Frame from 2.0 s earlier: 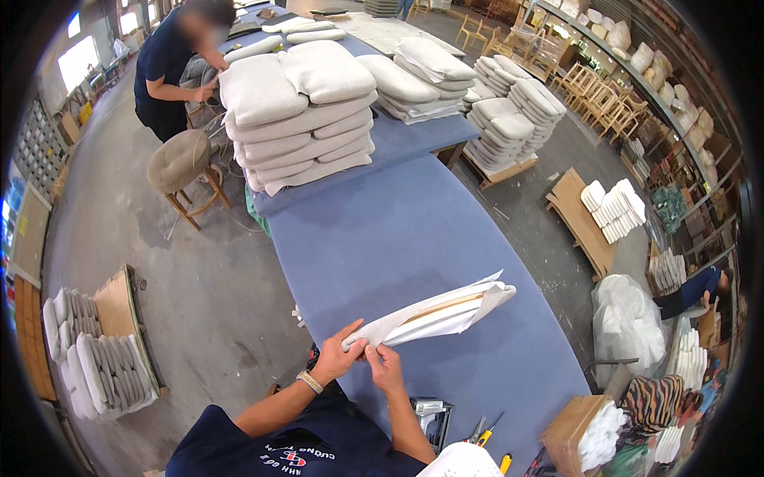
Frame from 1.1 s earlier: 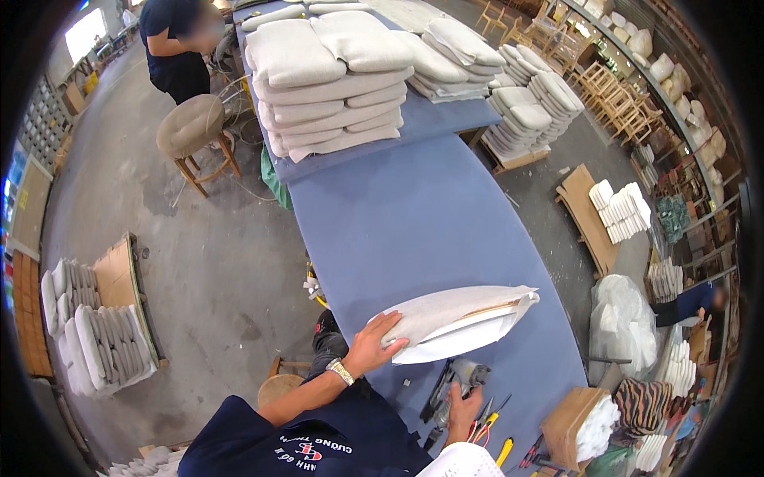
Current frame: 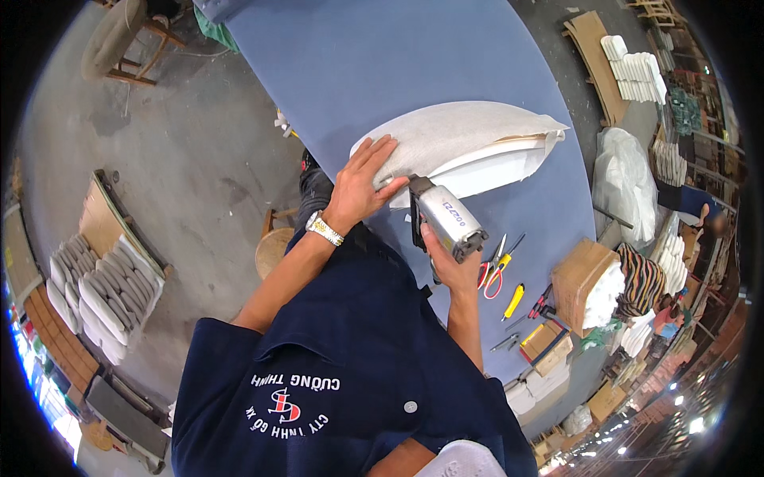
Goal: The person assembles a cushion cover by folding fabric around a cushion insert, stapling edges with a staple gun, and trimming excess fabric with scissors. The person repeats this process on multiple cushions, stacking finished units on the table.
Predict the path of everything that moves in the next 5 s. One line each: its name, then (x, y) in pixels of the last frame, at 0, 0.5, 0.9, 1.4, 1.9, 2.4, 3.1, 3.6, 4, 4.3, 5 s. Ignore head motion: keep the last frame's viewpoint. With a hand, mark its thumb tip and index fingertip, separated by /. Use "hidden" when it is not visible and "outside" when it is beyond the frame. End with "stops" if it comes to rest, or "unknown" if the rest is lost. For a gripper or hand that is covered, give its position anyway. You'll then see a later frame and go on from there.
light grey fabric-covered cushion: (460, 149) (459, 149) (459, 147) (461, 147) (471, 139) (468, 138) (470, 133) (461, 138) (428, 162) (418, 196) (447, 203)
silver pneumatic staple gun: (444, 219) (432, 217) (422, 229) (414, 223) (411, 211) (403, 209) (463, 222) (472, 261) stops
left hand: (403, 181)/(394, 141) (389, 194)/(399, 146) (380, 205)/(403, 151) (377, 199)/(398, 144) (366, 175)/(392, 128) (370, 182)/(384, 134) (386, 172)/(385, 129) (389, 181)/(393, 139) (336, 205)/(340, 158) (296, 246)/(311, 190) (444, 208)/(464, 165)
right hand: (422, 230)/(428, 217) (413, 233)/(422, 215) (405, 244)/(412, 223) (398, 233)/(407, 218) (391, 225)/(400, 198) (384, 229)/(394, 202) (447, 224)/(465, 216) (523, 131)/(545, 128) (516, 157)/(524, 147) (500, 198)/(510, 185) (496, 211)/(499, 214)

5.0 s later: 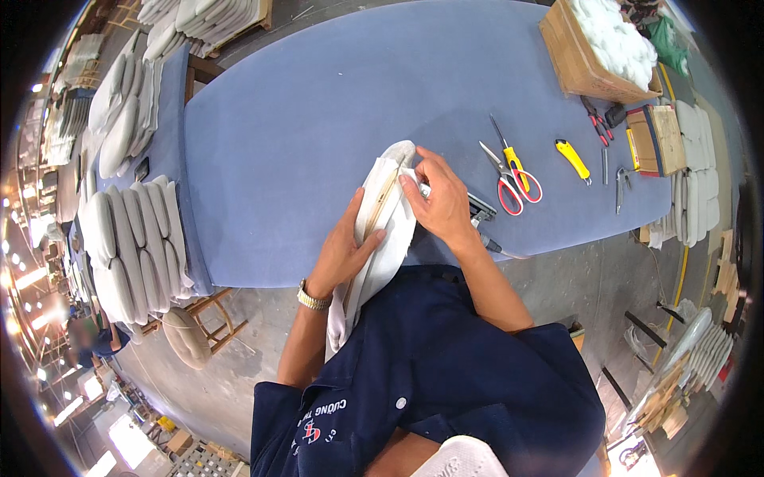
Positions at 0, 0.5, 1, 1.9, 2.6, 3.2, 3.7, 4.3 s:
light grey fabric-covered cushion: (376, 233) (389, 232) (379, 227) (397, 236) (388, 227) (391, 224) (389, 226) (390, 250)
left hand: (382, 235)/(358, 191) (412, 228)/(401, 170) (416, 237)/(419, 175) (391, 262)/(391, 204) (403, 256)/(422, 193) (392, 251)/(424, 191) (393, 250)/(413, 185) (438, 201)/(426, 165)
right hand: (409, 180)/(420, 173) (432, 183)/(437, 184) (429, 188)/(435, 197) (424, 193)/(429, 200) (429, 202)/(432, 206) (433, 206)/(432, 212) (429, 208)/(433, 218) (440, 196)/(437, 199)

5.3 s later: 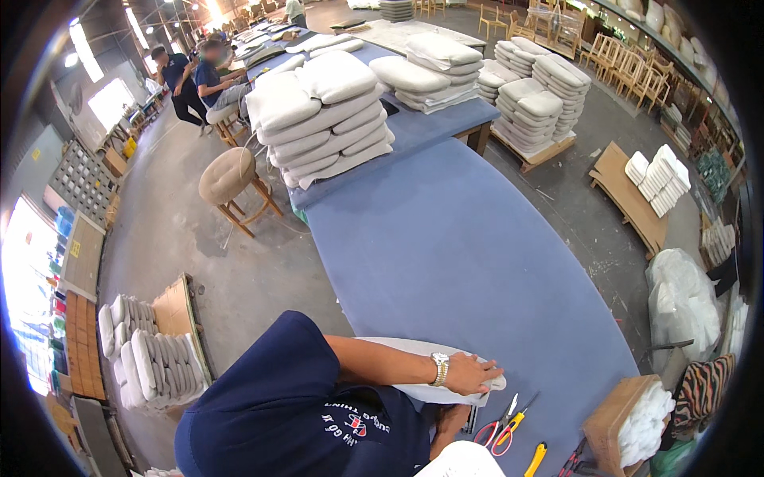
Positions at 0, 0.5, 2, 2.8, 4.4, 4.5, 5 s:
light grey fabric-covered cushion: (424, 370) (431, 371) (450, 367) (427, 378) (430, 373) stops
silver pneumatic staple gun: (461, 417) (476, 446) (462, 430) (463, 424) (452, 426) (457, 428) (451, 432)
left hand: (484, 392)/(500, 372) (474, 394)/(492, 369) (459, 396)/(493, 373) (461, 392)/(486, 365) (451, 394)/(478, 367) (450, 395)/(480, 369) (457, 400)/(485, 378)
right hand: (440, 403)/(458, 392) (467, 440)/(478, 439) (459, 426)/(476, 415) (451, 422)/(471, 416) (445, 423)/(456, 420) (448, 426)/(458, 421) (443, 429)/(455, 424)

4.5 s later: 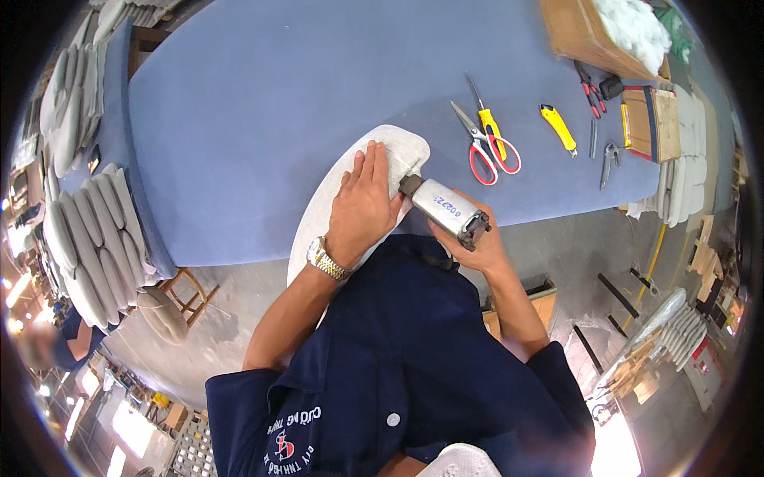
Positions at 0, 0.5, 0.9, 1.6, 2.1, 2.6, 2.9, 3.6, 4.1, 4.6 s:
light grey fabric-covered cushion: (352, 209) (350, 212) (343, 215) (347, 189) (344, 190) (345, 192) (343, 190) (334, 212) (360, 211) (366, 209)
silver pneumatic staple gun: (444, 211) (449, 213) (420, 182) (421, 199) (422, 191) (430, 199) (426, 203) (433, 160) (445, 159) (441, 175)
left hand: (395, 197)/(378, 145) (406, 193)/(397, 141) (360, 159)/(356, 130) (373, 185)/(345, 139) (375, 180)/(347, 137) (374, 187)/(355, 136) (372, 187)/(353, 134) (383, 194)/(360, 135) (384, 204)/(364, 161) (369, 153)/(373, 131)
right hand: (432, 226)/(434, 209) (436, 226)/(440, 207) (409, 202)/(417, 170) (414, 212)/(419, 189) (411, 207)/(416, 186) (417, 211)/(420, 195) (413, 216)/(417, 199) (424, 183)/(440, 157) (435, 179)/(441, 146) (426, 192)/(428, 157)

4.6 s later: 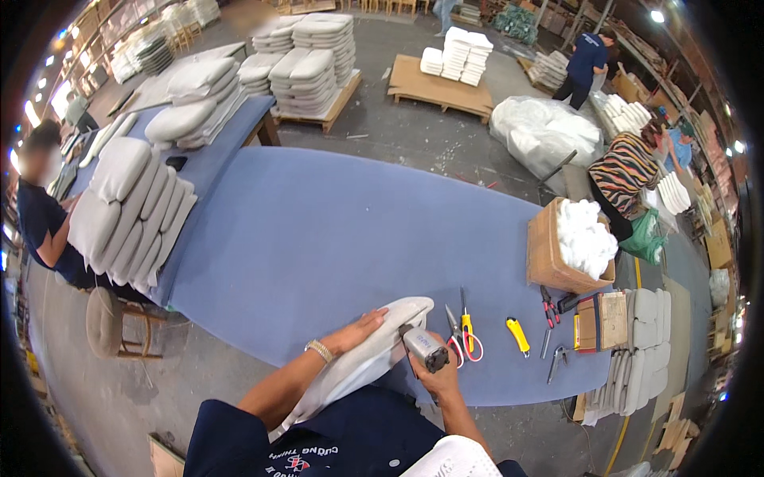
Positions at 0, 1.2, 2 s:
light grey fabric-covered cushion: (358, 358) (366, 344) (363, 346)
silver pneumatic staple gun: (424, 348) (421, 364) (415, 368)
left hand: (381, 318)/(386, 309) (386, 355)/(375, 321) (379, 354)/(376, 317)
right hand: (410, 356)/(419, 335) (408, 372)/(416, 342) (403, 375)/(412, 348)

